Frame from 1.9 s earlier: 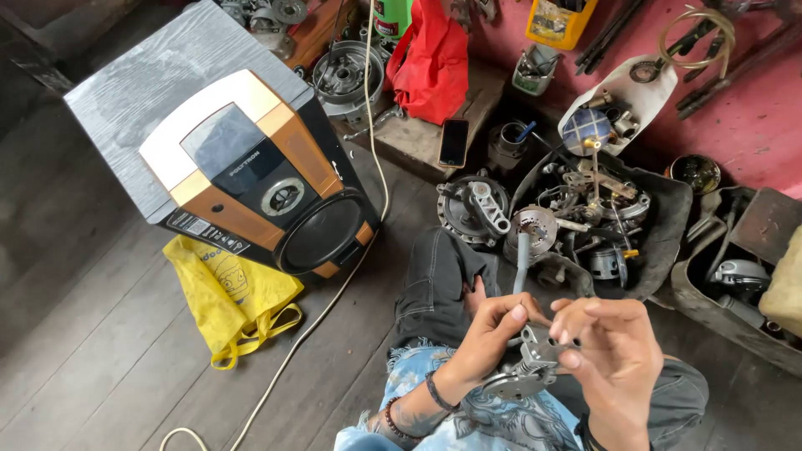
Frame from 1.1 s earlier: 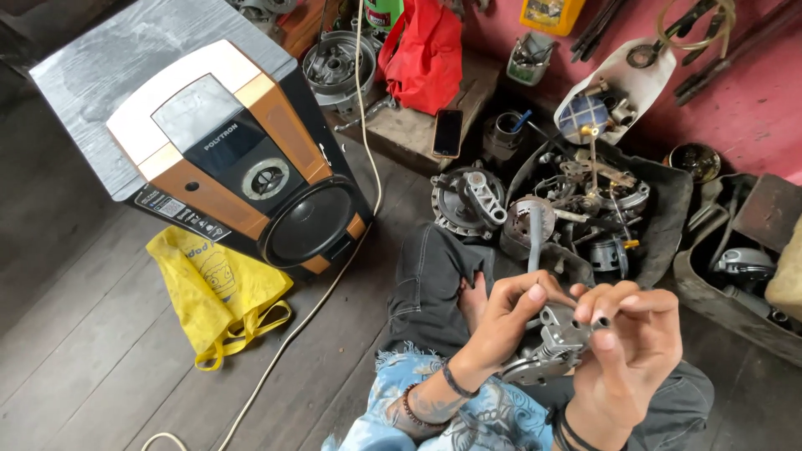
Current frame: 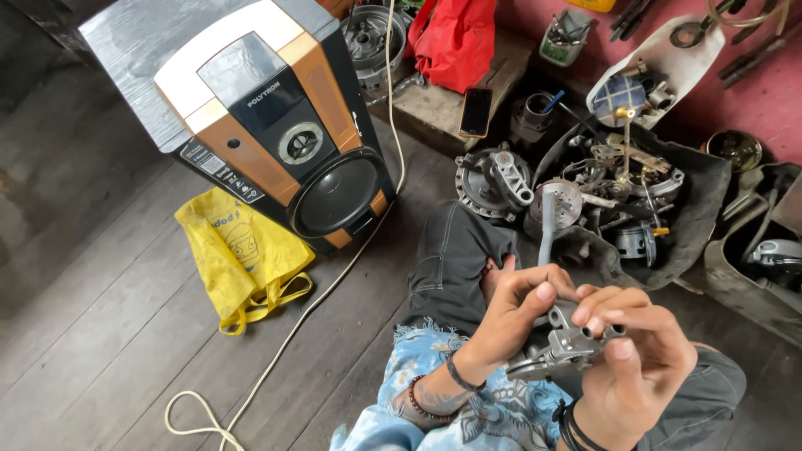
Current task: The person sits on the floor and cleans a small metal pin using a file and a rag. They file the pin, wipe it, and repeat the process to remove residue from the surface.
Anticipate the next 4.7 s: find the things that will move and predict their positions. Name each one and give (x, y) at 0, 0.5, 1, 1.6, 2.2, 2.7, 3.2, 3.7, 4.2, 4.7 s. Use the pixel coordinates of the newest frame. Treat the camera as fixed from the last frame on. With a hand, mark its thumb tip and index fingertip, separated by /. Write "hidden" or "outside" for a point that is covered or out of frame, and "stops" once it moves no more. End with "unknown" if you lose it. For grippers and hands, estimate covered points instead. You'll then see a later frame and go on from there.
grey toothbrush: (548, 232) (540, 231) (541, 232) (540, 233) (540, 234) (542, 236) (540, 238) (546, 242) (551, 246) (562, 239)
small hollow metal pin: (615, 331) (612, 329) (611, 327) (608, 326) (609, 325) (604, 322) (606, 323) (608, 331) (606, 332) (613, 308)
right hand: (612, 340)/(607, 320) (613, 335)/(602, 322) (620, 334)/(588, 324) (600, 344)/(605, 307) (622, 327)/(582, 330) (612, 344)/(608, 295) (608, 330)/(641, 297) (609, 341)/(603, 316) (610, 342)/(615, 319) (607, 321)/(635, 286)

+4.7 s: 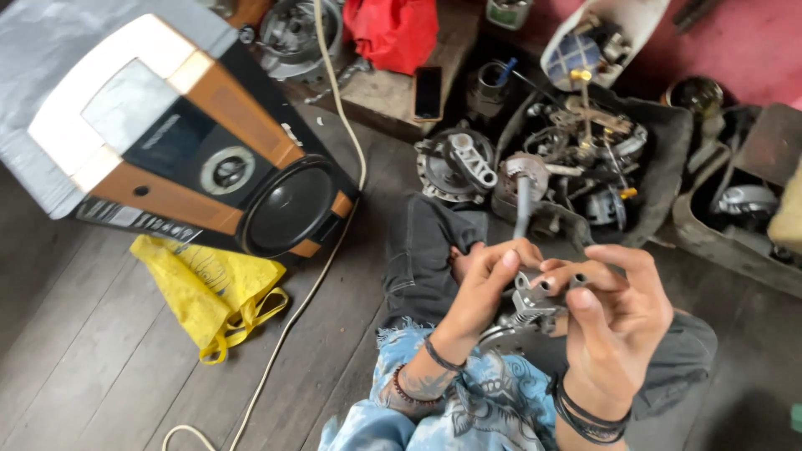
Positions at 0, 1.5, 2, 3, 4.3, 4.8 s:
grey metal pump assembly with spring: (524, 316) (486, 288) (468, 267) (497, 252) (545, 287) (534, 276)
grey toothbrush: (523, 212) (519, 207) (501, 194) (527, 192) (580, 228) (567, 218)
small hollow metal pin: (579, 279) (711, 267) (654, 251) hidden hidden hidden
left hand: (515, 255)/(536, 276) (478, 235)/(503, 269) (455, 212)/(485, 255) (481, 207)/(510, 234) (544, 235)/(555, 274) (533, 224)/(547, 258)
right hand: (575, 294)/(598, 253) (708, 271)/(722, 259) (662, 253)/(666, 249) (526, 283)/(529, 280) unknown

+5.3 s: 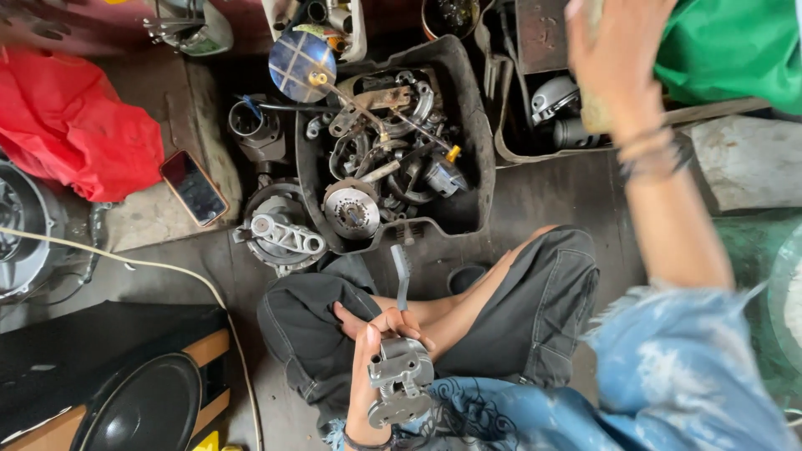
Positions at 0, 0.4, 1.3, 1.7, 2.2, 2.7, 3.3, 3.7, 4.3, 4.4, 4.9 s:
grey metal pump assembly with spring: (400, 383) (437, 389) outside (460, 414) (469, 411) (482, 434) outside outside outside outside outside
grey toothbrush: (402, 281) (391, 291) (486, 325) (402, 311) (414, 311) (463, 324) outside (410, 392) (377, 401) (327, 425) (494, 405)
left hand: (369, 326)/(406, 333) (419, 342)/(434, 349) (477, 391)/(485, 397) (464, 369)/(462, 371) (478, 372)/(468, 371) (486, 394)/(489, 379) outside outside outside outside outside

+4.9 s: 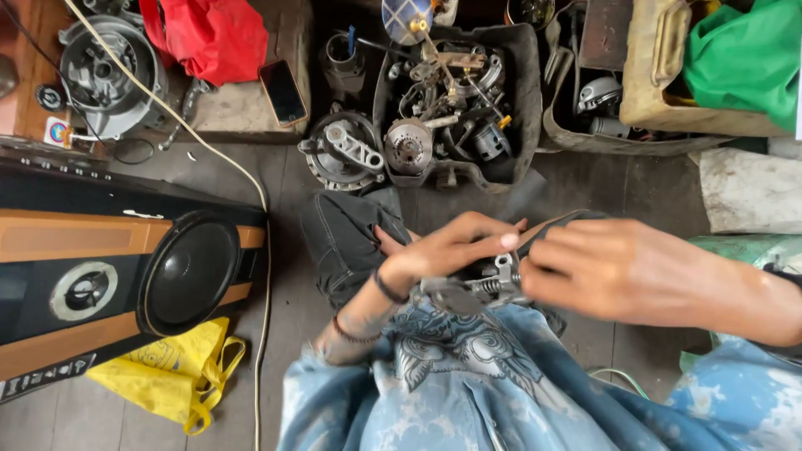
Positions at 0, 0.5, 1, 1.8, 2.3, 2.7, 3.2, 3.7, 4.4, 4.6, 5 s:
grey metal pump assembly with spring: (479, 283) (499, 284) (502, 297) (499, 271) (504, 280) (504, 283) (496, 283) stops
grey toothbrush: (519, 204) (514, 191) (517, 193) (503, 179) (511, 192) (510, 195) (495, 191) (499, 195) stops
left hand: (513, 238)/(500, 259) (524, 237)/(525, 253) (523, 251)/(520, 269) (520, 231)/(508, 252) (523, 232)/(510, 256) (520, 233)/(512, 261) (510, 229)/(502, 258) (516, 236)/(507, 266) (511, 236)/(507, 265) (511, 235)/(502, 263) (511, 236)/(509, 266)
right hand: (554, 288)/(538, 276) (552, 294)/(561, 274) (561, 330)/(574, 289) (551, 284)/(568, 272) (556, 296)/(557, 265) (568, 296)/(554, 263) (548, 299)/(549, 260) (547, 303)/(551, 276) (546, 308)/(537, 274) (535, 304)/(542, 272) (544, 308)/(536, 281)

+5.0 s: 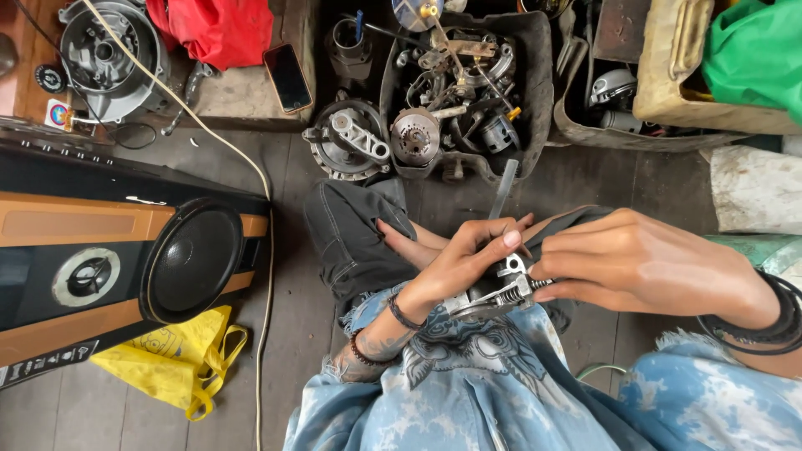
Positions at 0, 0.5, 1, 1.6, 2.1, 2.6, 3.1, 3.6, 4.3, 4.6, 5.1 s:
grey metal pump assembly with spring: (496, 283) (496, 283) (498, 283) (498, 285) (498, 284) (469, 290) (428, 252) (378, 248) (401, 249) (373, 255) (336, 258)
grey toothbrush: (503, 193) (499, 191) (501, 191) (504, 192) (505, 190) (500, 228) (462, 205) (422, 203) (448, 212) (418, 214) (381, 214)
left hand: (518, 232)/(515, 263) (512, 230)/(497, 258) (515, 230)/(504, 259) (517, 232)/(517, 263) (515, 232)/(504, 258) (480, 240)/(495, 247) (429, 206)/(450, 220) (373, 196)/(395, 222) (399, 198)/(416, 228) (368, 206)/(390, 233) (327, 210)/(350, 233)
right hand: (550, 307)/(542, 279) (553, 310)/(533, 256) (550, 290)/(558, 266) (551, 308)/(540, 275) (550, 315)/(527, 255) (502, 272)/(497, 260) (503, 225)/(501, 212) (566, 251)/(570, 241) (541, 272)/(529, 263) (532, 272)/(518, 272) (542, 260)/(532, 262)

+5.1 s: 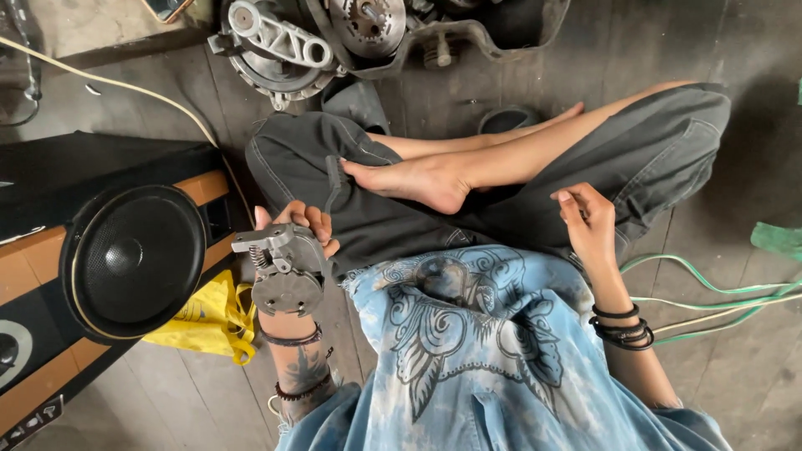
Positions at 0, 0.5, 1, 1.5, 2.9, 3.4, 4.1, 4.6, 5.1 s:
grey metal pump assembly with spring: (287, 268) (289, 268) (344, 262) (425, 234) (420, 122) stops
grey toothbrush: (335, 187) (335, 189) (397, 191) (511, 211) hidden (566, 213) (528, 205) (532, 191) (522, 201)
left hand: (259, 204)/(298, 225) (260, 204)/(299, 224) (321, 210)/(349, 225) (370, 175)/(420, 166) (472, 217)/(469, 222) (468, 215)/(469, 217) (434, 218)/(430, 219) (432, 218)/(425, 217) (441, 215)/(431, 213)
right hand: (566, 193)/(553, 195) (535, 198)/(512, 191) (536, 201)/(518, 201) (526, 196)/(519, 198) (619, 180)/(604, 185) (593, 199)/(578, 203) (538, 197)/(525, 200) (536, 189)/(522, 194) (526, 191)/(514, 196)

